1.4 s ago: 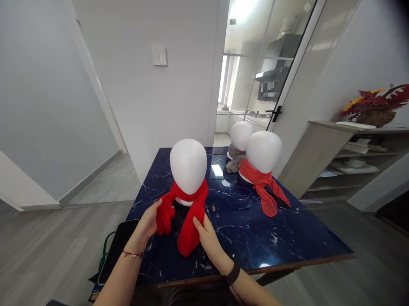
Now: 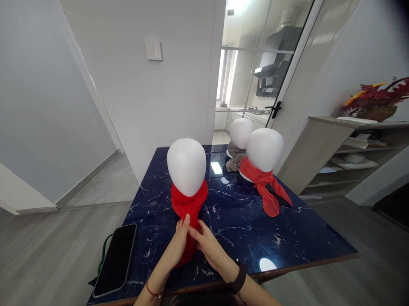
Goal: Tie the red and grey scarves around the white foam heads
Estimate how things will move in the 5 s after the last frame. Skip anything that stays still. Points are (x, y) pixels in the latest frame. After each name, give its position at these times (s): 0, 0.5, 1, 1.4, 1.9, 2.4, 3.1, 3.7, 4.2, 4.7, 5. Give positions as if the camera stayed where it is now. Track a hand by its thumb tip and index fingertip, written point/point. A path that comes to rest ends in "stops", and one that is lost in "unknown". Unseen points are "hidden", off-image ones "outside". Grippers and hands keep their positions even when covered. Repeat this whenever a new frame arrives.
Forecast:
bright red scarf: (189, 212) (193, 215) (191, 217) (191, 215) (188, 212) (188, 209) (190, 206) (189, 206) (185, 204) (189, 207) (192, 215)
right hand: (192, 224)/(188, 222) (206, 217)/(201, 213) (200, 233)/(199, 236) (208, 234)/(198, 238) (194, 216)/(192, 219) (192, 203)/(189, 202) (197, 198)/(195, 196) (196, 210)/(195, 201) (211, 186)/(213, 184) (212, 191)/(214, 188) (200, 245)/(190, 249)

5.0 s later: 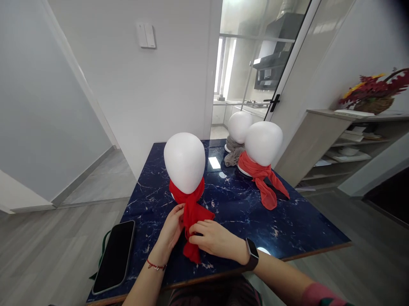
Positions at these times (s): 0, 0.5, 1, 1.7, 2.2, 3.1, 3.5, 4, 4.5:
white foam mannequin head: (185, 163) (185, 163) (185, 163) (185, 163) (182, 161) (269, 171) (314, 176) (290, 165) (302, 173)
bright red scarf: (191, 210) (191, 208) (191, 209) (189, 207) (190, 206) (267, 215) (308, 221) (291, 211) (295, 215)
left hand: (188, 209)/(187, 206) (185, 204)/(185, 209) (184, 206)/(179, 206) (166, 194)/(166, 185) (175, 195)/(178, 191) (183, 193)/(182, 187) (182, 193)/(182, 189) stops
right hand: (199, 240)/(190, 244) (194, 200)/(197, 208) (197, 206)/(198, 206) (206, 190)/(202, 187) (207, 185)/(204, 184) unknown

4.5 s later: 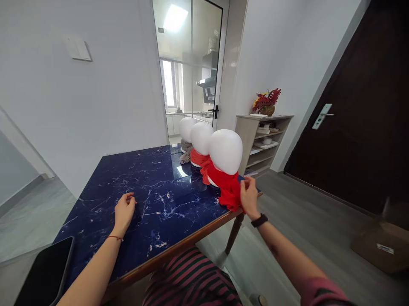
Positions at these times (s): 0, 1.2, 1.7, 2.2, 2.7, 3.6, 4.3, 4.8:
bright red scarf: (228, 186) (236, 194) stops
left hand: (134, 197)/(135, 194) (152, 225)/(151, 217) stops
right hand: (241, 182)/(242, 178) (158, 217)/(156, 214) (158, 213)/(154, 216) (159, 210)/(156, 213) (160, 212)/(156, 216) stops

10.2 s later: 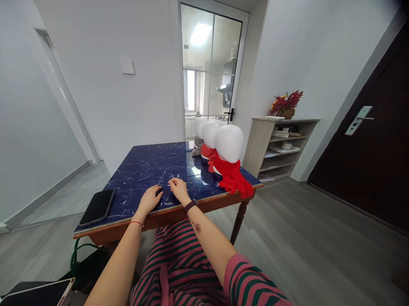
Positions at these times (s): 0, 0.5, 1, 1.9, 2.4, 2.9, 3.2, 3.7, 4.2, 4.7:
white foam mannequin head: (229, 146) (229, 146) (229, 146) (229, 146) (229, 146) (229, 146) (231, 146) (172, 137) (163, 142) (163, 142)
bright red scarf: (231, 175) (231, 175) (231, 175) (230, 175) (230, 175) (230, 179) (228, 182) (177, 171) (169, 172) (168, 170)
left hand: (162, 192)/(162, 188) (162, 192)/(162, 188) (162, 192)/(162, 188) (162, 192)/(162, 188) (176, 187)/(178, 181) unknown
right hand: (170, 181)/(168, 185) (170, 181)/(168, 185) (200, 169)/(199, 167) (237, 167)/(235, 164) (238, 165)/(236, 162) (236, 163)/(233, 161) (236, 166)/(237, 162) (182, 156)/(183, 149) (173, 160)/(174, 154) (175, 165)/(170, 162)

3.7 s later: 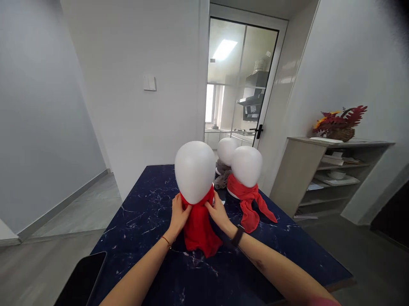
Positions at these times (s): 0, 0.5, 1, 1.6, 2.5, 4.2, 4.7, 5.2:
white foam mannequin head: (195, 173) (182, 173) stops
bright red scarf: (198, 223) (186, 215) (185, 213) (185, 211) (185, 207) (185, 203) (186, 203) (177, 203)
left hand: (191, 202)/(188, 192) (174, 200)/(172, 190) (174, 208)/(179, 203) (170, 206)/(170, 208) (175, 214)/(181, 205) (155, 206)/(155, 197) (176, 207)/(170, 197) (177, 206)/(172, 201)
right hand: (206, 201)/(208, 188) (192, 198)/(194, 187) (194, 207)/(189, 202) (198, 201)/(194, 197) (198, 207)/(191, 202) (213, 190)/(214, 192) (213, 191)/(210, 193) (193, 152)/(193, 150)

